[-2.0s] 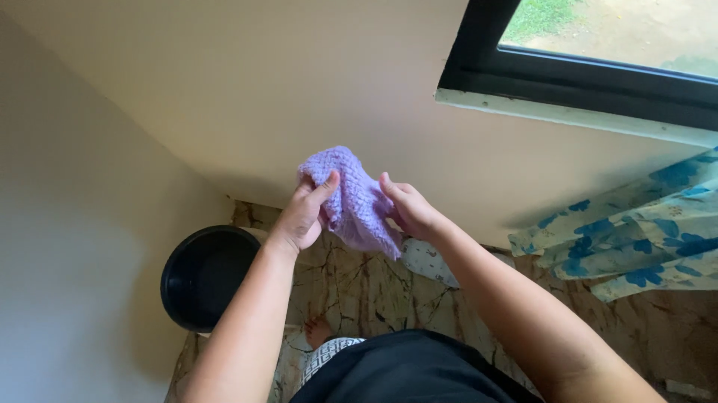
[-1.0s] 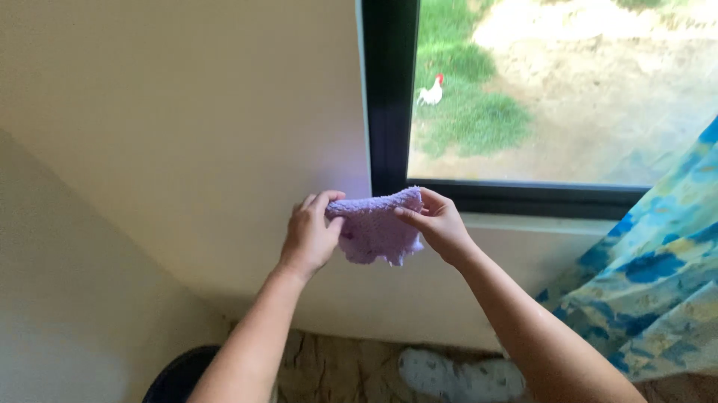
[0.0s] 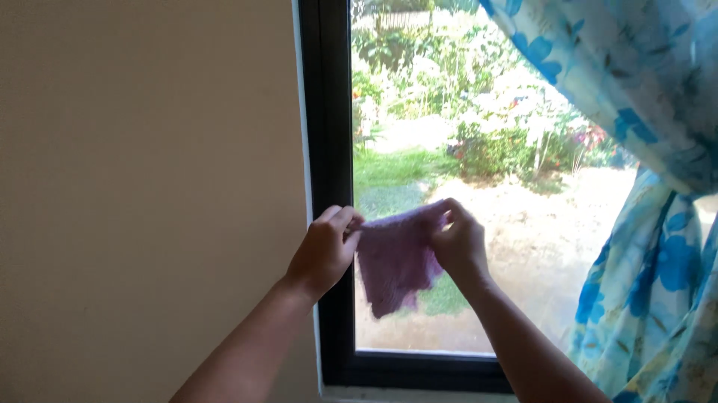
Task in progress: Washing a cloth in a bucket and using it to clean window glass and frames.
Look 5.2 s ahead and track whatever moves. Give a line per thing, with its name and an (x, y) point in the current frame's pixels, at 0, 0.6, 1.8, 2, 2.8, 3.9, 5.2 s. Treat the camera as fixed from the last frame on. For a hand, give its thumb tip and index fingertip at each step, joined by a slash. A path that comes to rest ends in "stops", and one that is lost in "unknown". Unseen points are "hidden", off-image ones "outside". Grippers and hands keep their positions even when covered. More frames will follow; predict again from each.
purple cloth: (398, 257) (393, 179) (430, 97) (401, 101) outside (569, 123) (604, 177)
left hand: (362, 232)/(360, 225) (342, 179)/(353, 147) (345, 138)/(347, 72) (339, 123)/(344, 58) (343, 116)/(333, 21) (362, 135)/(372, 60) (445, 214)/(450, 161)
right hand: (425, 223)/(432, 216) (383, 191)/(387, 157) (389, 125)/(400, 74) (381, 148)/(363, 99) outside (527, 92)/(547, 92) (572, 157)/(621, 143)

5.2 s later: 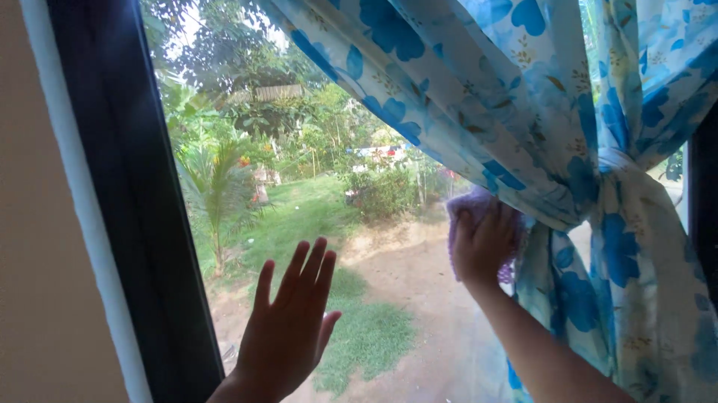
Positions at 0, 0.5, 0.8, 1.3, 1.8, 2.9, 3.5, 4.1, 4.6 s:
purple cloth: (485, 229) (501, 261) (627, 193) outside (696, 162) (548, 122) (516, 44) (522, 102) (504, 1)
blue floral curtain: (589, 201) (589, 201) (589, 201) (589, 201) (530, 177) outside outside outside outside
left hand: (341, 320)/(328, 256) (460, 274)/(453, 208) (542, 228)/(538, 174) (690, 225)/(696, 197) (588, 202)/(575, 198) (523, 72)/(548, 2) (487, 15)/outside outside outside
right hand: (452, 215)/(487, 194) (488, 281)/(447, 276) (611, 193)/(598, 170) outside (700, 140)/(691, 126) (531, 136)/(532, 109) (498, 45)/(508, 3) (498, 116)/(512, 70) (480, 5)/outside

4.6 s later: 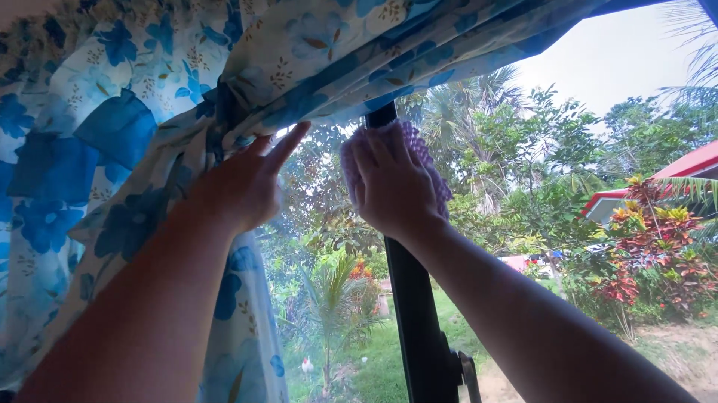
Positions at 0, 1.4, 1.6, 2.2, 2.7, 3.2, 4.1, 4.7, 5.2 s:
purple cloth: (395, 168) (487, 213) (474, 246) (445, 334) (415, 222) outside (477, 239) (469, 279) outside
blue floral curtain: (222, 123) (248, 199) (253, 213) (263, 235) (258, 228) (264, 239) (276, 254) (317, 283) (355, 310)
left hand: (269, 181)/(300, 116) (322, 251)/(330, 187) (331, 264)/(339, 197) (323, 293)/(348, 230) (304, 286)/(334, 221) (306, 311)/(338, 248) (331, 318)/(367, 259) (400, 281)/(379, 225) (434, 284)/(435, 284)
right hand: (360, 178)/(360, 138) (476, 234)/(456, 202) (463, 272)/(447, 233) (430, 357)/(424, 325) (368, 228)/(371, 184) outside/(401, 399) (473, 261)/(454, 222) (470, 299)/(453, 249) (711, 264)/outside

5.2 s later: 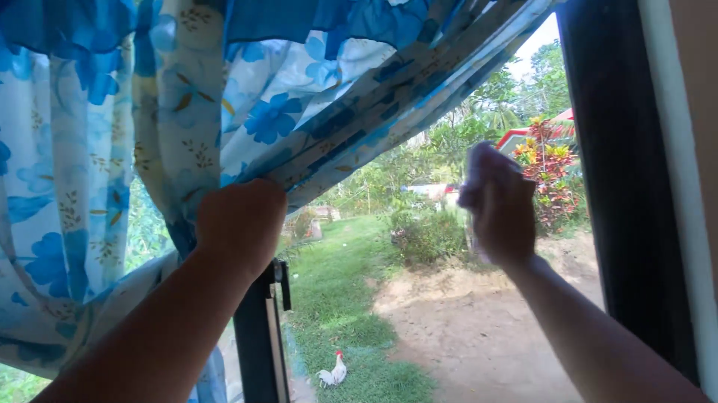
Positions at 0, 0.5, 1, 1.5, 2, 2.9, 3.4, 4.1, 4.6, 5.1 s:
purple cloth: (488, 190) (454, 252) (436, 324) (535, 364) outside outside outside outside outside outside
blue floral curtain: (188, 235) (225, 297) outside stops
left hand: (261, 213)/(263, 213) (295, 309)/(307, 274) outside/(316, 349) outside/(299, 392) outside/(310, 396) outside outside outside outside outside
right hand: (463, 197)/(480, 164) (436, 269)/(438, 224) (442, 346)/(424, 317) (514, 369)/(547, 346) outside outside outside/(406, 399) outside outside/(421, 390) outside/(333, 390)

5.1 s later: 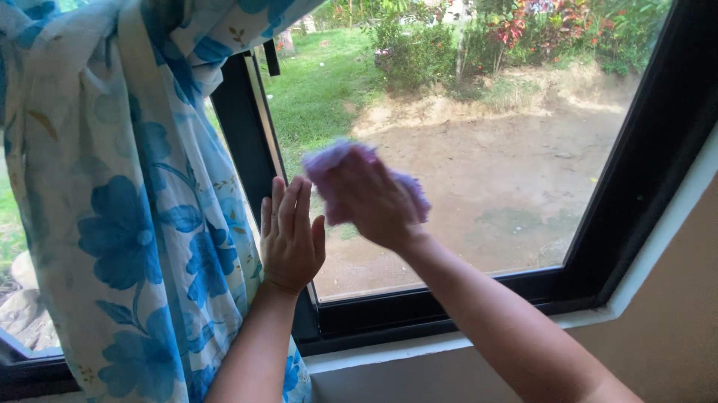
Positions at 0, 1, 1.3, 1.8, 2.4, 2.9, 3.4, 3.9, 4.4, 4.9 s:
purple cloth: (361, 181) (540, 182) (421, 214) (345, 251) (373, 247) (506, 213) (445, 267) (590, 173) (530, 266) (529, 195)
black-framed sliding window pane: (449, 106) (449, 106) (449, 106) (421, 149) (425, 153) (420, 135) (431, 129) (437, 128) (450, 149) (424, 157)
left hand: (317, 217)/(304, 183) (353, 235)/(334, 204) (323, 248)/(313, 218) (314, 264)/(321, 239) (334, 264)/(327, 233) (331, 266)/(317, 231) (414, 253)/(401, 211) (414, 257)/(398, 213) (448, 259)/(412, 219) (416, 264)/(377, 226)
right hand: (344, 197)/(331, 166) (518, 181)/(554, 154) (394, 228)/(398, 197) (319, 271)/(312, 248) (353, 262)/(336, 246) (490, 226)/(504, 199) (435, 285)/(410, 276) (578, 190)/(605, 162) (525, 268)/(549, 244) (520, 190)/(550, 168)

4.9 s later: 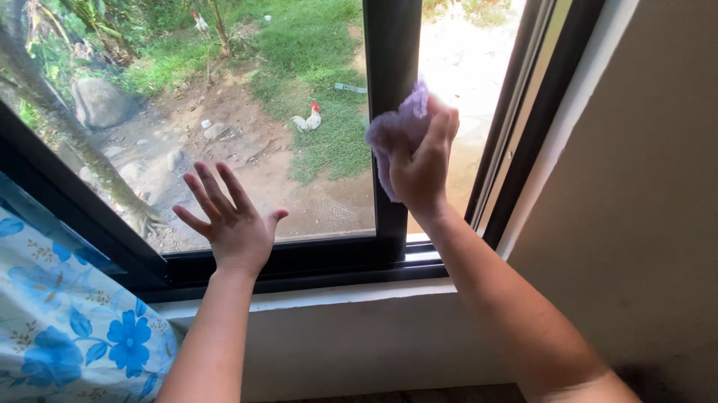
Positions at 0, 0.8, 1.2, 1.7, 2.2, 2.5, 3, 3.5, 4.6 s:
purple cloth: (399, 137) (328, 194) (304, 221) (288, 211) (288, 219) (307, 247) (263, 111) (300, 218) (211, 46)
black-framed sliding window pane: (202, 78) (137, 74) (90, 70) (87, 93) stops
left hand: (288, 212)/(215, 168) (291, 216)/(238, 167) (264, 218)/(209, 169) (250, 220)/(197, 175) (250, 223)/(200, 184) (251, 228)/(205, 189) (242, 179)/(185, 145) (236, 150)/(197, 110) (205, 140)/(175, 87)
right hand: (391, 130)/(425, 102) (321, 194)/(330, 168) (302, 223)/(306, 198) (282, 198)/(290, 173) (289, 206)/(293, 183) (313, 230)/(310, 216) (262, 68)/(252, 59) (298, 179)/(284, 184) outside

